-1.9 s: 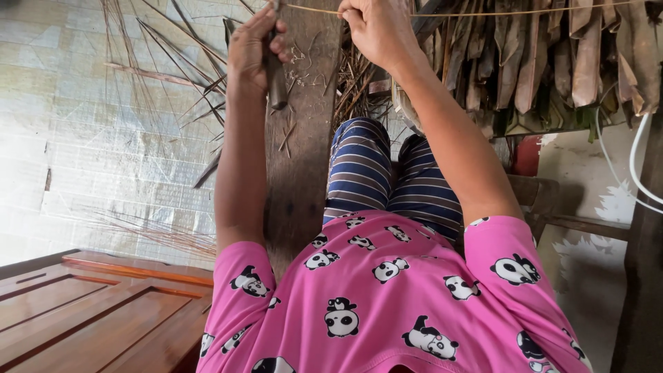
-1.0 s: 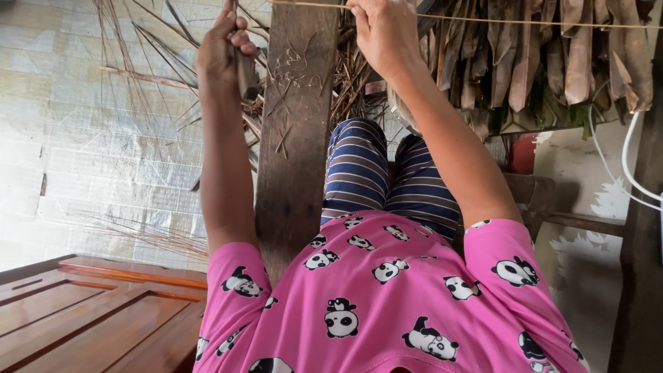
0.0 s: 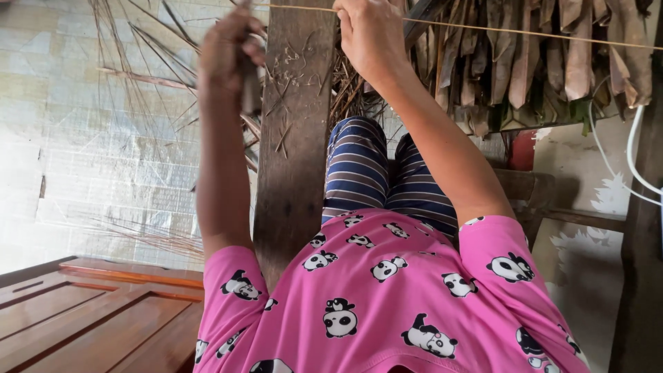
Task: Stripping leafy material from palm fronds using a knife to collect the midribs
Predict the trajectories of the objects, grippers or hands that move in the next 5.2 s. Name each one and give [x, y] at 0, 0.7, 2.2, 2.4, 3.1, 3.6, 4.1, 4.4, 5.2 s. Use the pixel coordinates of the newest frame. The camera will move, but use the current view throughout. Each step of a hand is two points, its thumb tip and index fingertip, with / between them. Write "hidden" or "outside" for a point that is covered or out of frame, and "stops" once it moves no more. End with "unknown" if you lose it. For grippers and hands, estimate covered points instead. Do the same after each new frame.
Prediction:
knife with wooden handle: [249, 64] [245, 64] [207, 255] [213, 256] [206, 179] [273, 133] [290, 115] [282, 111] [275, 107]
thin tan palm midrib: [456, 26] [403, 8] hidden hidden hidden hidden hidden hidden hidden
left hand: [243, 16]/outside [264, 33]/[261, 26] [187, 248]/[188, 251] [200, 239]/[197, 249] [196, 155]/[200, 151] [255, 100]/[265, 94] [270, 91]/[282, 84] [261, 87]/[272, 80] [236, 89]/[259, 74]
right hand: [341, 7]/[336, 13] [336, 22]/[331, 27] [290, 175]/[319, 110] [287, 197]/[281, 147] [246, 157]/[238, 111] [258, 72]/[264, 33] [296, 16]/[310, 19] [312, 27]/outside [323, 127]/[299, 115]

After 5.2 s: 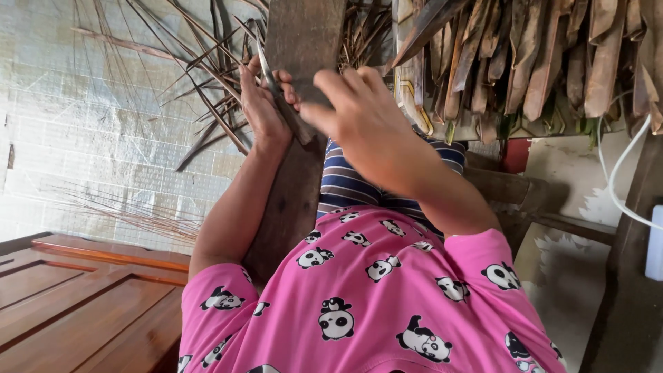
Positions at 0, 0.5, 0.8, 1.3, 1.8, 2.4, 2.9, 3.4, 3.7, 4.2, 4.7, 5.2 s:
knife with wooden handle: [278, 91] [288, 95] [285, 94] [287, 93] [295, 94] [297, 96] [294, 97] [294, 95] [294, 96] [292, 93] [294, 96] [315, 111]
dark brown palm leaflet with midrib: [425, 29] [425, 29] [425, 29] [425, 29] [425, 29] [446, 25] [458, 31] [462, 34] [424, 39] [324, 28] [302, 39] [329, 28]
left hand: [238, 69]/[262, 53] [252, 68]/[274, 58] [249, 71]/[273, 56] [250, 68]/[273, 55] [265, 66]/[290, 56] [274, 64]/[298, 60] [271, 65]/[290, 61] [270, 65]/[290, 62] [271, 65]/[291, 63] [277, 67]/[289, 64] [283, 68]/[294, 63] [318, 88]/[328, 76]
right hand: [332, 117]/[307, 103] [339, 283]/[354, 279] [343, 216]/[325, 202] [410, 83]/[387, 76] [430, 53]/[400, 37] [429, 63]/[415, 55] [429, 85]/[420, 77] [426, 95]/[417, 88] [403, 102]/[394, 100] [354, 99]/[348, 99] [342, 111]/[341, 120] [350, 79]/[348, 88]

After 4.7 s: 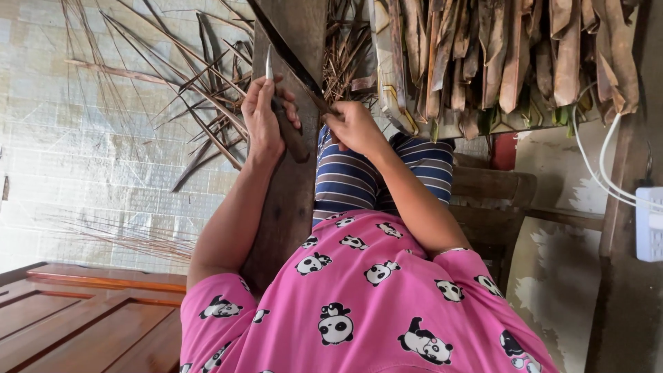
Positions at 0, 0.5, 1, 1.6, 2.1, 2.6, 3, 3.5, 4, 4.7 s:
knife with wooden handle: [280, 108] [301, 121] [301, 123] [302, 125] [302, 127] [299, 128] [292, 127] [269, 115] [216, 81] [165, 47]
dark brown palm leaflet with midrib: [285, 54] [310, 41] [309, 37] [295, 33] [294, 36] [280, 45] [265, 53] [261, 60] [245, 66] [257, 80]
left hand: [268, 81]/[278, 77] [302, 99]/[311, 87] [305, 105]/[314, 84] [307, 100]/[320, 95] [309, 101]/[318, 97] [305, 101]/[309, 94] [299, 101]/[302, 92] [276, 89]/[282, 83] [216, 45]/[225, 42] [165, 10]/[173, 9]
right hand: [328, 119]/[327, 128] [333, 88]/[332, 97] [332, 82]/[331, 91] [334, 79]/[338, 78] [335, 84]/[339, 80] [328, 98]/[331, 100] [323, 112]/[326, 113] [324, 120]/[325, 123] [332, 141]/[331, 144] [376, 178]/[373, 174]

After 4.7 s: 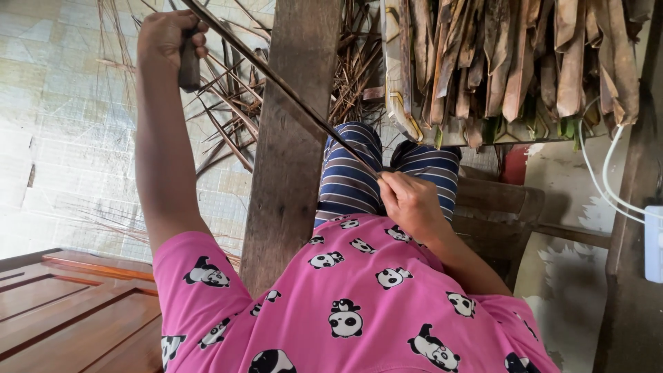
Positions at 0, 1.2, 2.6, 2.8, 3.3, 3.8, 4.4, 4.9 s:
knife with wooden handle: [190, 47] [137, 36] [190, 78] [247, 108] [245, 110] [230, 96] [219, 105] [240, 110]
dark brown palm leaflet with midrib: [275, 81] [285, 114] [276, 94] [276, 89] [253, 90] [201, 58] [166, 58] [178, 57]
left hand: [192, 12]/[200, 12] [134, 6]/[138, 10] [200, 47]/[202, 54] [266, 85]/[261, 104] [258, 85]/[256, 95] [231, 67]/[238, 77] [220, 78]/[220, 85] [240, 82]/[242, 91]
right hand: [385, 181]/[382, 176] [448, 239]/[444, 231] [370, 181]/[361, 184] [323, 144]/[321, 149] [282, 110]/[279, 131] [272, 79]/[271, 98] [294, 37]/[263, 57] [254, 77]/[269, 43]

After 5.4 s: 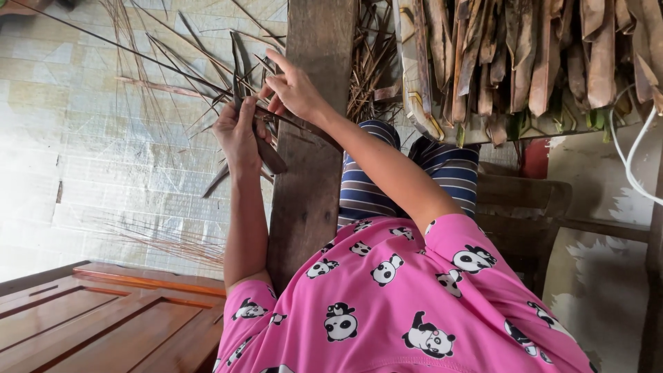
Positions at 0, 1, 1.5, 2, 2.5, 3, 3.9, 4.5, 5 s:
knife with wooden handle: [249, 124] [254, 124] [268, 126] [264, 118] [283, 120] [290, 78] [296, 85] [307, 84] [310, 88]
dark brown palm leaflet with midrib: [181, 74] [191, 80] [234, 75] [300, 115] [347, 123] [370, 112] [328, 72] [321, 52] [328, 51]
left hand: [248, 98]/[251, 106] [246, 98]/[252, 103] [271, 98]/[272, 102] [264, 87]/[273, 79] [294, 91]/[298, 93] [281, 48]/[290, 49] [289, 51]/[293, 35] [308, 54]/[316, 40] [314, 57]/[320, 43]
right hand: [269, 81]/[267, 47] [266, 69]/[255, 76] [292, 124]/[298, 140] [417, 205]/[406, 202] [480, 241]/[467, 242] [494, 249]/[481, 248] [367, 148]/[361, 129] [324, 54]/[325, 55] [328, 50]/[326, 53]

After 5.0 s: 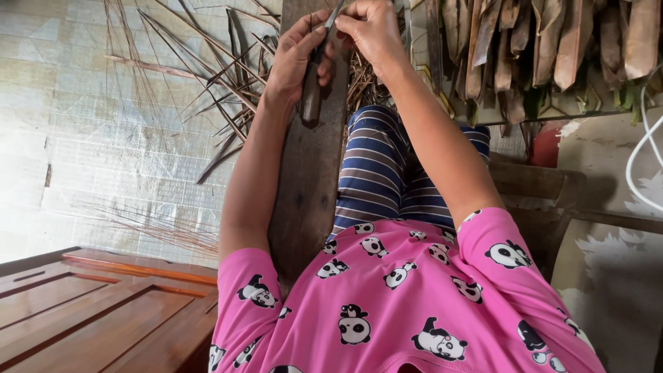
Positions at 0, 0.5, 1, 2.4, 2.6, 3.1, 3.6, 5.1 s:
knife with wooden handle: [315, 62] [316, 59] [317, 61] [314, 62] [308, 55] [292, 48] [334, 68] [306, 55]
dark brown palm leaflet with midrib: [336, 22] [337, 15] [341, 17] [345, 37] [346, 39] [343, 41] [366, 29] [352, 49]
left hand: [321, 28]/[327, 13] [321, 28]/[329, 13] [324, 29]/[333, 17] [320, 27]/[325, 20] [311, 22]/[316, 15] [281, 12]/outside [344, 36]/[357, 16] [304, 15]/[309, 3]
right hand: [336, 21]/[334, 25] [339, 19]/[337, 19] [343, 23]/[344, 25] [351, 39]/[351, 41] [356, 46]/[356, 48] [372, 58]/[370, 60] [369, 32]/[370, 29] [366, 57]/[365, 61]

